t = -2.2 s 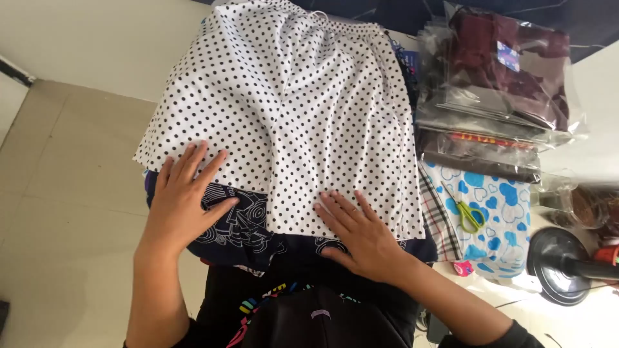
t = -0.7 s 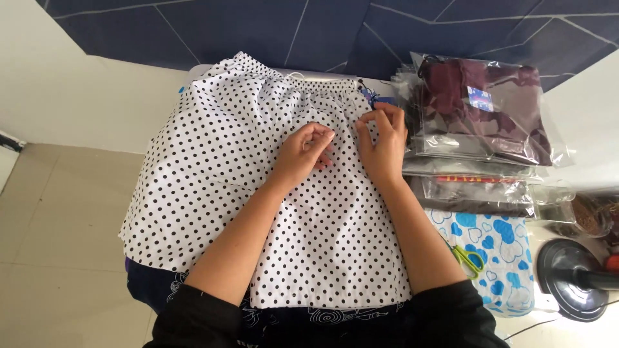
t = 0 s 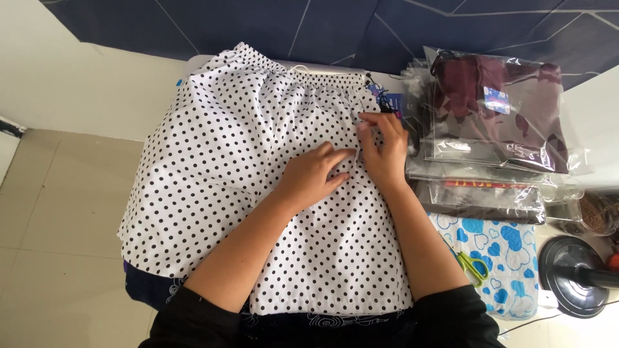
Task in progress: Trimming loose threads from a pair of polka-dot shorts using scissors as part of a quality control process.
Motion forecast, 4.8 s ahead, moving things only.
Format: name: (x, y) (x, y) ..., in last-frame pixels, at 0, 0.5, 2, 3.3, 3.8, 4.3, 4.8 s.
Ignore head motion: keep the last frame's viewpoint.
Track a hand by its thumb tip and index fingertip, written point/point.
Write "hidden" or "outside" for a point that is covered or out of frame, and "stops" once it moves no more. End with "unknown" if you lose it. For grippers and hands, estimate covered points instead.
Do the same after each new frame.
white polka-dot shorts: (271, 179) (271, 179) (271, 179) (271, 179) (302, 197) (320, 186) (320, 198)
left hand: (347, 176)/(352, 153) (347, 176)/(347, 170) (337, 146)/(337, 134) (150, 297)/(129, 235) (168, 153)/(182, 171) (346, 293)/(343, 257) (285, 272)/(286, 269)
right hand: (363, 124)/(358, 118) (331, 139)/(341, 117) (339, 140)/(339, 140) (342, 139)/(333, 137) (341, 140)/(335, 138) (362, 150)/(357, 142) (378, 251)/(375, 244)

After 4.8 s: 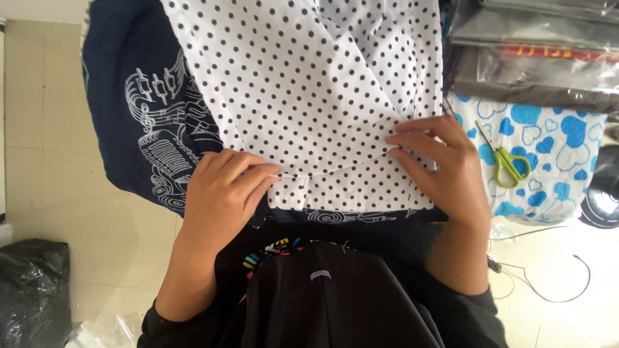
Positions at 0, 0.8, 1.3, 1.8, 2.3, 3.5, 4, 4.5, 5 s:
white polka-dot shorts: (324, 82) (327, 88) (312, 79) (318, 76) (324, 71) (324, 61) (332, 62) (329, 48) (324, 48)
left hand: (275, 171)/(276, 168) (253, 158)/(256, 180) (205, 156)/(220, 151) (219, 156)/(212, 155) (206, 174)/(211, 168) (197, 163)/(198, 145) (237, 166)/(232, 123) (316, 137)/(283, 113) (309, 97)/(308, 90)
right hand: (392, 149)/(389, 139) (413, 164)/(411, 160) (450, 162)/(460, 154) (421, 160)/(421, 154) (443, 153)/(433, 156) (430, 138)/(429, 132) (430, 139)/(437, 136) (424, 118)/(420, 115) (321, 112)/(323, 96)

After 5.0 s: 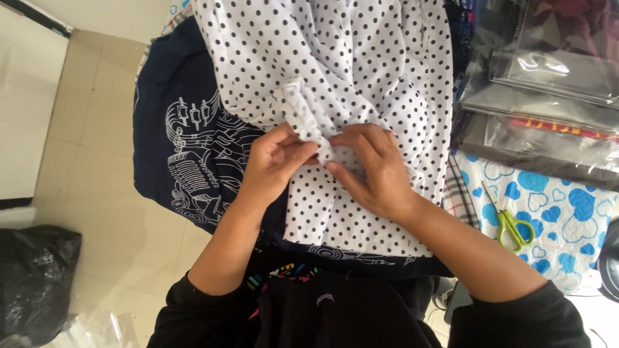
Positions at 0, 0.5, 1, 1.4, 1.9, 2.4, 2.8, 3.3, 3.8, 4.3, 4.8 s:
white polka-dot shorts: (343, 97) (343, 96) (346, 102) (344, 96) (328, 80) (332, 89) (338, 89) stops
left hand: (320, 145)/(320, 138) (331, 150)/(328, 147) (347, 159)/(345, 158) (330, 151)/(336, 147) (307, 136)/(318, 130) (312, 142)/(314, 141) (325, 145)/(318, 145) (340, 153)/(325, 156) (336, 151)/(323, 156) (333, 146)/(326, 149) (323, 144)/(319, 143)
right hand: (330, 158)/(333, 144) (349, 151)/(349, 156) (352, 150)/(352, 153) (355, 138)/(350, 137) (328, 163)/(339, 143) (328, 157)/(333, 142) (331, 156)/(332, 153) (345, 143)/(344, 146) (338, 147)/(338, 146) (346, 149)/(349, 150) (354, 150)/(354, 145)

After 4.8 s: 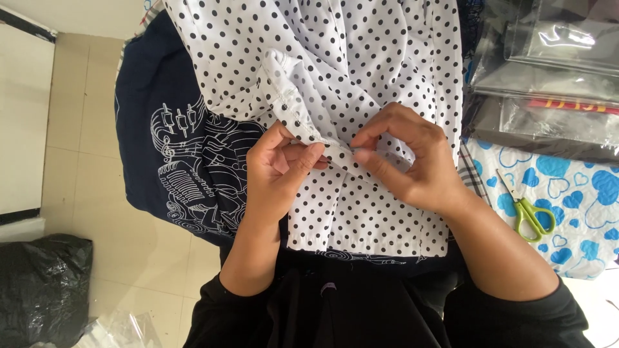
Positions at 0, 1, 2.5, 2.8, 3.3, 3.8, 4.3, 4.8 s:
white polka-dot shorts: (334, 87) (334, 85) (343, 88) (355, 86) (364, 60) (353, 47) stops
left hand: (320, 147)/(315, 146) (342, 172)/(329, 163) (218, 124)/(180, 115) (401, 151)/(414, 110) (385, 107)/(381, 95) (366, 94)/(364, 92) (378, 112)/(364, 102) (369, 111)/(363, 101)
right hand: (354, 152)/(354, 146) (350, 154)/(348, 158) (376, 140)/(375, 136) (379, 139)/(379, 127) (382, 120)/(399, 93) (388, 110)/(393, 108) (402, 101)/(398, 108) (396, 107)/(390, 105)

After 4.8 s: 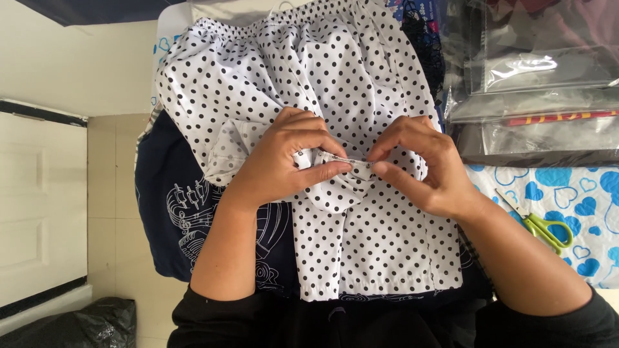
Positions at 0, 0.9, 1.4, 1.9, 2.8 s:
left hand: (349, 172)/(342, 163) (361, 185)/(352, 172) (362, 183)/(353, 172) (359, 182)/(351, 171) (355, 182)/(351, 172)
right hand: (373, 163)/(368, 161) (379, 154)/(368, 160) (367, 162)/(366, 168) (378, 150)/(374, 159) (369, 158)/(368, 162)

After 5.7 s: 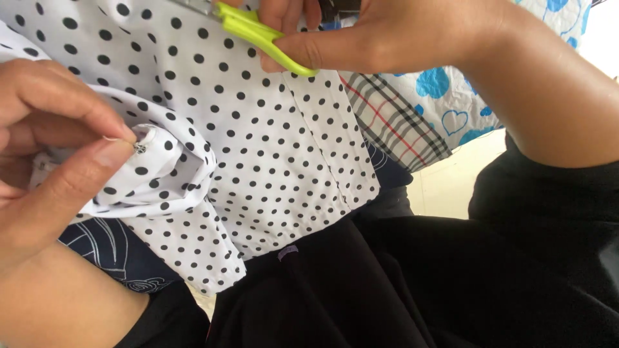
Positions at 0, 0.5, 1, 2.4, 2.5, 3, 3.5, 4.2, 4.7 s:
white polka-dot shorts: (213, 116) (205, 96) (114, 65) (118, 61) (119, 57) (110, 52) (81, 72) (126, 85) (126, 85)
green-handled scissors: hidden (179, 47) (239, 90) (249, 101) (250, 101) (256, 109) outside (194, 41) (205, 40)
left hand: (129, 144)/(123, 127) (112, 134)/(113, 135) (85, 145)/(62, 154) (122, 146)/(102, 157) (123, 146)/(105, 159) (121, 143)/(110, 151) (43, 154)/(35, 168) outside outside

